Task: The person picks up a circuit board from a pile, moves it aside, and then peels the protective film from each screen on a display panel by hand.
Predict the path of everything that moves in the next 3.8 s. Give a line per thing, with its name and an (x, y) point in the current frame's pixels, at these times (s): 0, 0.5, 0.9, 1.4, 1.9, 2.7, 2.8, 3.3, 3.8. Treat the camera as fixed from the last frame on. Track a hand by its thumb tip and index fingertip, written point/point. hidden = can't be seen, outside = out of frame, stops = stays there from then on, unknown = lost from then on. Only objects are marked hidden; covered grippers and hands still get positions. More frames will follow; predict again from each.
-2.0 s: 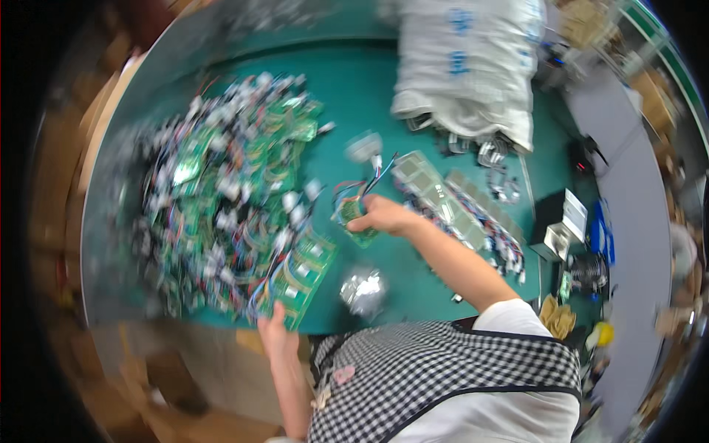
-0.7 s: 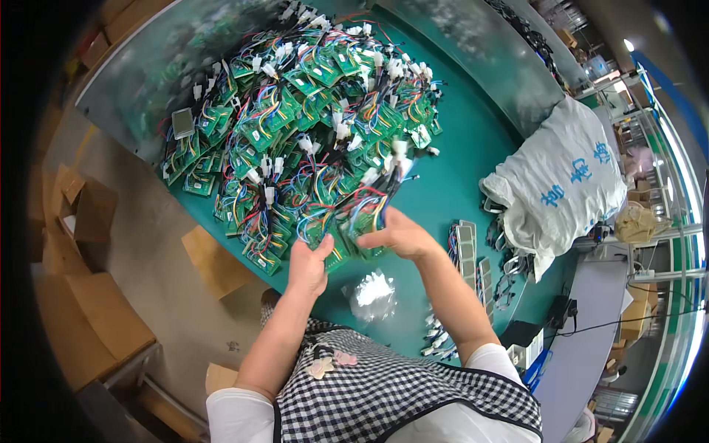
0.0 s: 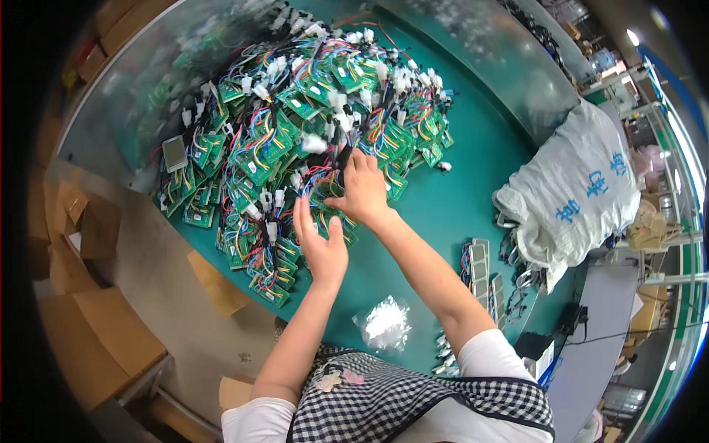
long six-screen display panel with wires: (479, 275) (474, 283) (464, 287) (478, 279) (371, 310) (347, 308) (344, 308) (342, 313) (326, 310)
left hand: (337, 213)/(318, 192) (350, 201)/(346, 170) (337, 204)/(331, 172) (397, 319)/(395, 299) (408, 366)/(414, 336) (390, 357)/(384, 323) (389, 357)/(382, 323) (391, 367)/(383, 332) (371, 361)/(353, 317)
right hand: (334, 197)/(351, 153) (482, 256)/(491, 243) (458, 305)/(482, 294) (476, 317)/(499, 300) (438, 360)/(468, 321) (389, 343)/(398, 324) (383, 349)/(391, 332) (375, 361)/(379, 362) (368, 369)/(380, 354)

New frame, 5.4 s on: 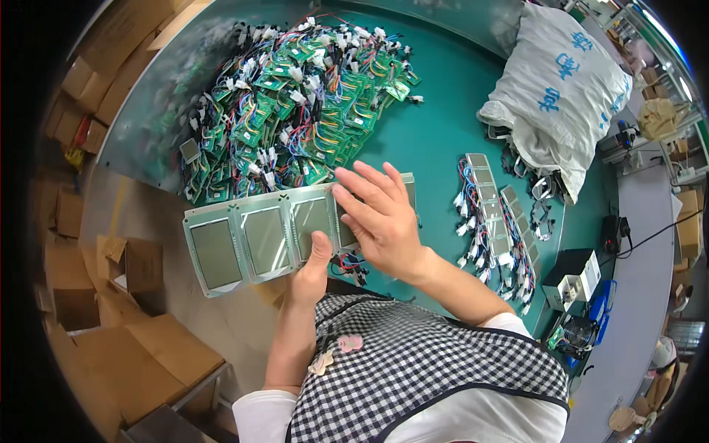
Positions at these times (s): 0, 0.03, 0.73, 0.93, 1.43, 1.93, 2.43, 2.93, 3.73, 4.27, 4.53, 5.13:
long six-screen display panel with wires: (326, 225) (326, 224) (321, 220) (302, 216) (294, 221) (301, 223) (298, 223) (299, 226) (297, 228) (298, 226) (297, 227) (295, 234)
left hand: (318, 231)/(314, 198) (317, 232)/(313, 198) (311, 227)/(314, 195) (285, 225)/(295, 201) (270, 231)/(276, 203) (284, 237)/(287, 206) (275, 232)/(286, 204) (274, 234)/(282, 207) (268, 232)/(283, 207) (257, 229)/(286, 207) (258, 231)/(288, 208) (256, 239)/(287, 215)
right hand: (350, 217)/(336, 188) (349, 217)/(337, 192) (355, 209)/(356, 200) (366, 243)/(370, 238) (399, 216)/(408, 190) (371, 206)/(374, 180) (358, 238)/(377, 207) (363, 232)/(379, 216) (385, 198)/(386, 181) (392, 211)/(384, 197) (391, 212)/(385, 199) (386, 217)/(381, 202)

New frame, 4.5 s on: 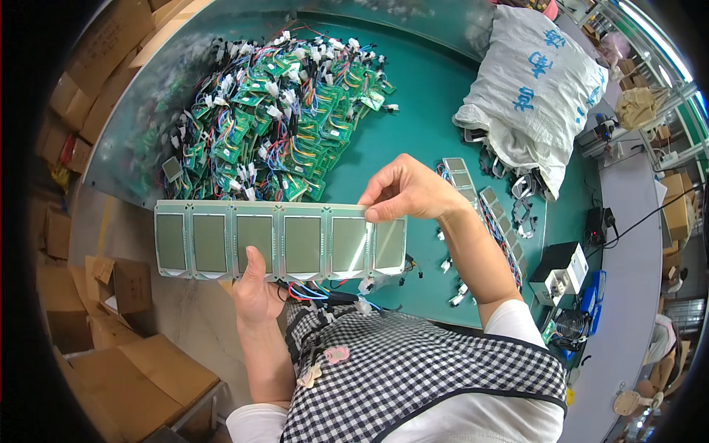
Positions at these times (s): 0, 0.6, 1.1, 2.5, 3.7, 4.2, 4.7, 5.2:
long six-screen display panel with wires: (279, 240) (277, 247) (279, 246) (277, 246) (239, 237) (259, 251) (242, 245) (236, 246)
left hand: (241, 245)/(270, 222) (240, 253)/(269, 228) (247, 253)/(270, 226) (249, 254)/(267, 224) (214, 250)/(229, 223) (234, 262)/(248, 232) (220, 263)/(235, 229) (211, 265)/(231, 230)
right hand: (369, 221)/(363, 209) (365, 225)/(359, 211) (370, 222)/(362, 209) (362, 218)/(357, 208) (389, 235)/(399, 222) (355, 225)/(348, 204) (370, 226)/(362, 218) (373, 222)/(363, 218)

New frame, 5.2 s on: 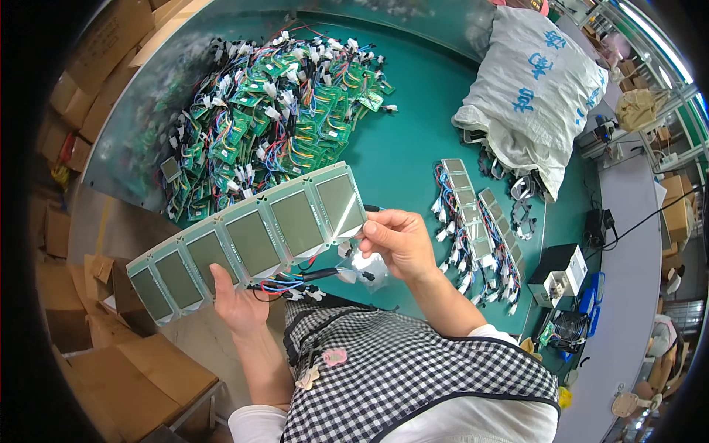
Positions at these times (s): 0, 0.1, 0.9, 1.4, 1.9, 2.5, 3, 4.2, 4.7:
long six-screen display panel with wires: (233, 247) (232, 246) (230, 252) (243, 263) (277, 265) (289, 239) (315, 247) (316, 247) (314, 242)
left hand: (208, 267)/(228, 232) (208, 267)/(230, 232) (211, 282)/(228, 240) (229, 293)/(237, 254) (276, 276)/(261, 254) (291, 253)/(295, 238) (329, 258)/(317, 232) (344, 265)/(327, 238) (344, 263)/(340, 254)
right hand: (370, 224)/(360, 220) (371, 223)/(361, 219) (370, 221)/(358, 215) (364, 203)/(365, 207) (337, 205)/(344, 204) (389, 211)/(397, 203) (309, 250)/(285, 226) (281, 275)/(294, 257) (295, 267)/(303, 249)

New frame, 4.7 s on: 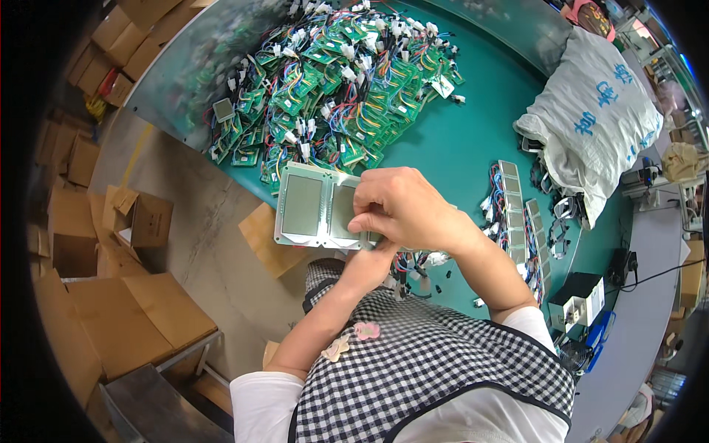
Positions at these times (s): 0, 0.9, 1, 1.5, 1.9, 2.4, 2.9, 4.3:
long six-screen display panel with wires: (371, 210) (392, 232) (392, 233) (393, 232) (391, 231) (391, 230) (377, 217) (367, 200)
left hand: (398, 237)/(393, 228) (407, 250)/(410, 235) (406, 251)/(409, 237) (406, 251)/(408, 236) (407, 250)/(409, 237) (406, 246)/(407, 237) (400, 223)/(395, 207) (377, 204)/(371, 183)
right hand: (356, 230)/(369, 213) (376, 201)/(372, 192) (375, 203)/(370, 192) unknown

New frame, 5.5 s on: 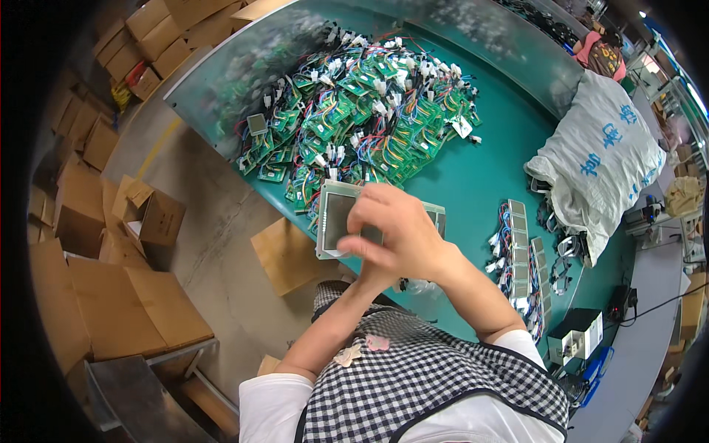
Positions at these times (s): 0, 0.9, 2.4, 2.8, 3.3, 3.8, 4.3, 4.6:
long six-screen display panel with wires: (382, 225) (402, 239) (398, 221) (359, 166) (401, 257) (422, 243) (404, 239) (414, 245)
left hand: (411, 235)/(396, 204) (424, 256)/(419, 252) (424, 248)/(421, 215) (364, 178)/(361, 166) (418, 242)/(434, 219) (355, 234)/(366, 220) (366, 221)/(367, 217) (383, 231)/(397, 226)
right hand: (346, 250)/(364, 233) (371, 209)/(367, 196) (349, 220)/(380, 197) (447, 253)/(458, 246) (483, 242)/(462, 232) (459, 240)/(460, 231) (426, 235)/(423, 222) (407, 239)/(411, 227)

